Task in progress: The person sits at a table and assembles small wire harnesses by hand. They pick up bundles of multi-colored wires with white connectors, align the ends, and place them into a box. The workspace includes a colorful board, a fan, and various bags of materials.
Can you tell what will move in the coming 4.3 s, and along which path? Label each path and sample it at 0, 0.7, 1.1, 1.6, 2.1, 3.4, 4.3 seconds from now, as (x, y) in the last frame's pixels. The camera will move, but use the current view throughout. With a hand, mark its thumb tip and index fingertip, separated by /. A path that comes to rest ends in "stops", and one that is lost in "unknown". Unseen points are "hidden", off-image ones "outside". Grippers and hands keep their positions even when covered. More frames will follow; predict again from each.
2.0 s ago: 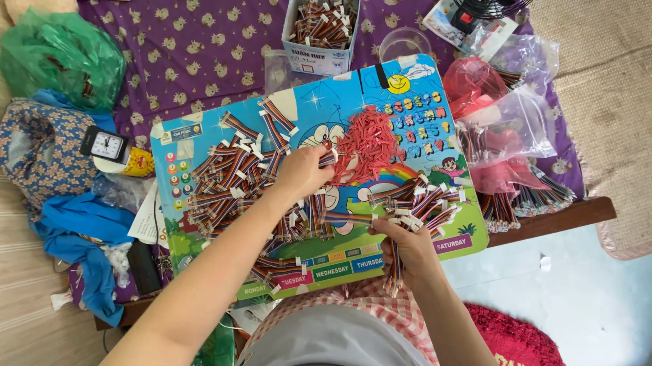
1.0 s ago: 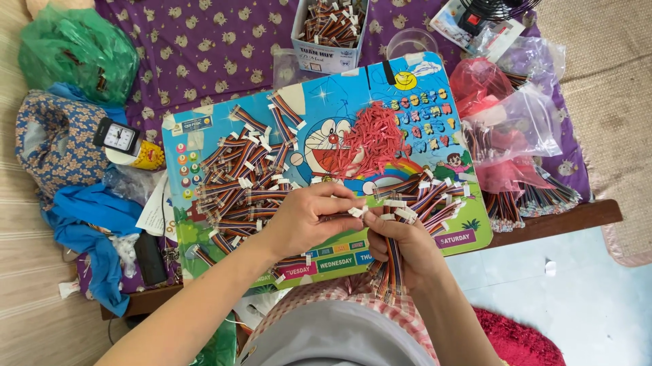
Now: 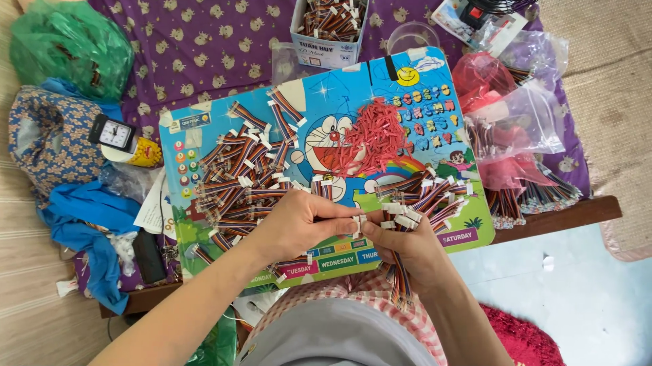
bundle of multicolored wire harnesses: (400, 249) (403, 247) (406, 243) (395, 270) (391, 227) (387, 209) (391, 203)
ribbon wire harness with white connector: (351, 227) (354, 229) (378, 247) hidden hidden hidden hidden
ribbon wire harness with white connector: (351, 220) (347, 221) (312, 170) hidden hidden hidden hidden
ribbon wire harness with white connector: (288, 107) (288, 107) (288, 107) (306, 100) (331, 115) stops
ribbon wire harness with white connector: (282, 121) (282, 121) (282, 121) (293, 104) (341, 215) (347, 196) (352, 194)
left hand: (353, 228)/(362, 211) (354, 228)/(370, 212) (336, 188)/(336, 166) (303, 125)/(298, 107) (345, 230)/(328, 233) (347, 174)/(339, 181) (346, 192)/(359, 187)
right hand: (363, 229)/(363, 227) (364, 229)/(371, 226) (390, 215)/(389, 223) (385, 247)/(388, 230) (360, 223)/(358, 216) (359, 193)/(360, 193) (361, 188)/(362, 187)

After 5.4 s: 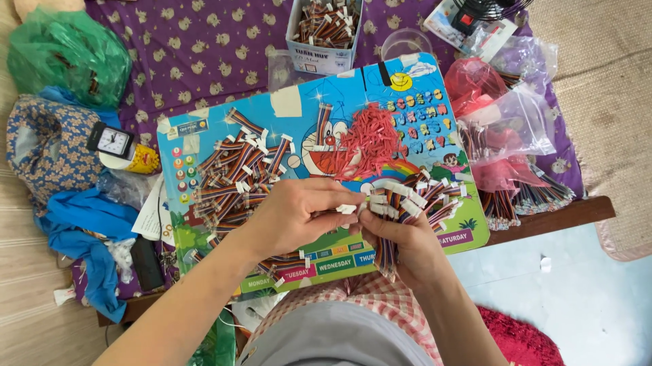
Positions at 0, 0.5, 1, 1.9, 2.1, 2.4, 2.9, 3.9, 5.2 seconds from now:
bundle of multicolored wire harnesses: (391, 222) (393, 226) (403, 231) (389, 222) (388, 223) (385, 225) (388, 220) (384, 243) (405, 241)
ribbon wire harness with white connector: (323, 123) (323, 123) (323, 123) (331, 167) (330, 148) (326, 150) (341, 172) (342, 243) hidden
ribbon wire harness with white connector: (341, 216) (344, 228) (366, 234) hidden hidden hidden hidden hidden hidden
ribbon wire harness with white connector: hidden hidden (299, 145) (331, 220) (334, 217) (335, 216) (336, 217) (345, 236) hidden
left hand: (354, 218)/(366, 202) (346, 233)/(360, 214) (318, 158)/(312, 156) (345, 189)/(348, 182) (337, 161)/(322, 162) (332, 161)/(323, 161) (342, 185)/(342, 192) (343, 247)/(362, 226) (316, 204)/(305, 207)
right hand: (358, 214)/(359, 205) (347, 233)/(348, 221) (393, 220)/(367, 217) (360, 215)/(364, 214) (361, 216)/(364, 215) (360, 220)/(363, 218) (362, 213)/(366, 215) (361, 234)/(361, 237) (398, 218)/(393, 232)

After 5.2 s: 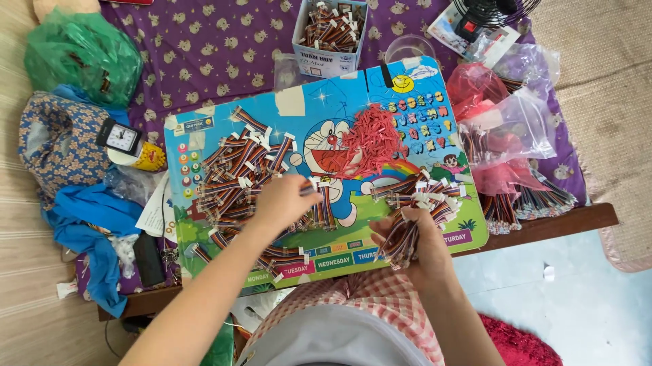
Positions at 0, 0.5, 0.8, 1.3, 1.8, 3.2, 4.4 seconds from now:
bundle of multicolored wire harnesses: (407, 232) (394, 212) (397, 209) (393, 202) (388, 212) (392, 232) (385, 227)
ribbon wire harness with white connector: (309, 188) (349, 210) (342, 212) (342, 206) (345, 241) hidden hidden
ribbon wire harness with white connector: hidden hidden (328, 151) (338, 152) (354, 211) (353, 232) (347, 234)
left hand: (320, 196)/(309, 199) (346, 218)/(354, 208) (332, 164)/(325, 162) (342, 164)/(334, 161) (356, 209)/(359, 208) (348, 235)/(372, 212) (348, 237)/(359, 223)
right hand: (401, 209)/(395, 223) (370, 198)/(366, 207) (366, 212)/(371, 210) (365, 201)/(366, 195) (366, 216)/(367, 215) (363, 227)/(365, 228) (344, 232)/(349, 230)

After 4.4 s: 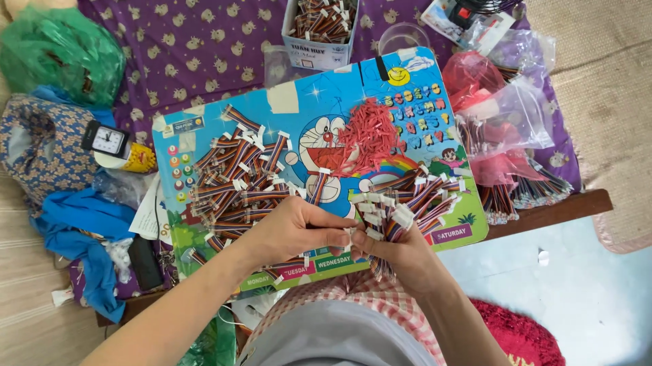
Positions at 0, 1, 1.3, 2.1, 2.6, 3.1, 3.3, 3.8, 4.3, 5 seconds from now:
bundle of multicolored wire harnesses: (385, 229) (398, 218) (392, 210) (390, 211) (391, 212) (394, 222) (392, 222) (392, 221) (394, 229) (400, 224)
ribbon wire harness with white connector: (319, 186) (324, 177) (355, 213) (339, 212) (353, 214) (351, 222) hidden hidden hidden hidden
ribbon wire harness with white connector: hidden hidden hidden (321, 162) (353, 211) (336, 203) (336, 202) (336, 201) (344, 219) (354, 225)
left hand: (347, 240)/(358, 225) (324, 189)/(320, 184) (346, 220)/(349, 215) (320, 171)/(318, 169) (351, 216)/(364, 209) (346, 213)/(349, 210) (349, 206)/(355, 201) (346, 212)/(352, 196) (365, 226)/(372, 210) (362, 228)/(366, 217)
right hand: (343, 236)/(348, 234) (373, 205)/(371, 206) (367, 203)/(371, 207) (364, 207)/(370, 210) (367, 199)/(370, 202) (365, 217)/(367, 216) (364, 215)/(364, 213) (363, 215)/(365, 218) (365, 222)/(368, 222) (362, 233)/(368, 218)

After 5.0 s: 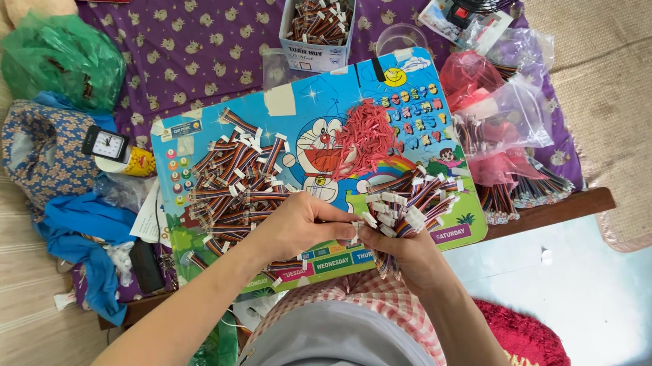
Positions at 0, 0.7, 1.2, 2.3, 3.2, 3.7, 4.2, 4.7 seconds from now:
bundle of multicolored wire harnesses: (392, 226) (383, 233) (449, 239) (415, 205) (547, 115) (528, 113) (490, 109) hidden
small pile of wire harnesses: (426, 192) (426, 192) (423, 201) (408, 195) hidden hidden hidden hidden
clear zip bag of wires: (502, 120) (502, 120) (502, 120) (502, 120) (502, 120) (502, 120) (485, 107) (487, 103)
left hand: (354, 230)/(359, 220) (367, 219)/(367, 216) (416, 185)/(402, 184) (387, 201)/(393, 205) (375, 227)/(382, 207) (377, 237)/(387, 213) (377, 233)/(384, 211) (380, 228)/(385, 208)
right hand: (355, 236)/(361, 221) (363, 232)/(365, 220) (435, 212)/(441, 226) (379, 225)/(401, 193) (530, 137)/(555, 131) (522, 130)/(529, 127) (477, 109)/(478, 107) (487, 84)/(500, 97)

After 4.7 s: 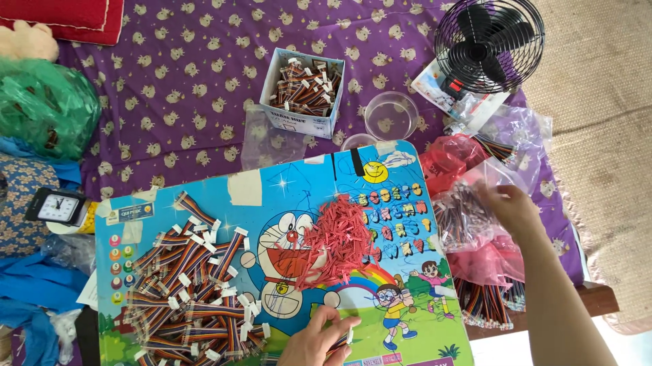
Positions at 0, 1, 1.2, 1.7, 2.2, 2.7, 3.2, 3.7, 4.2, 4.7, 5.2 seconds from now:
clear zip bag of wires: (477, 208) (488, 208) (483, 213) (486, 234) (502, 248) (509, 277) (525, 285) (493, 314) stops
ribbon wire harness with white connector: hidden hidden hidden hidden hidden hidden hidden (220, 292) (289, 338) (289, 330) (303, 338)
ribbon wire harness with white connector: hidden hidden hidden hidden hidden hidden hidden hidden (293, 280) (300, 281) (294, 333)
left hand: (347, 347)/(356, 319) (349, 344)/(358, 317) (349, 350)/(358, 321) (352, 352)/(358, 325) (358, 354)/(367, 330) (344, 355)/(353, 326) (200, 319)/(200, 314) (222, 308)/(228, 300) (292, 286)/(287, 290) (293, 286)/(293, 283) (297, 352)/(306, 328)
right hand: (477, 184)/(492, 193) (511, 202)/(522, 211) (511, 208)/(514, 217) (502, 243)/(495, 248) (513, 274)/(516, 293) (520, 266)/(519, 292) (536, 286)/(543, 289) (394, 334)/(390, 314) (312, 344)/(311, 329) (306, 329)/(308, 317) (318, 331)/(310, 322)

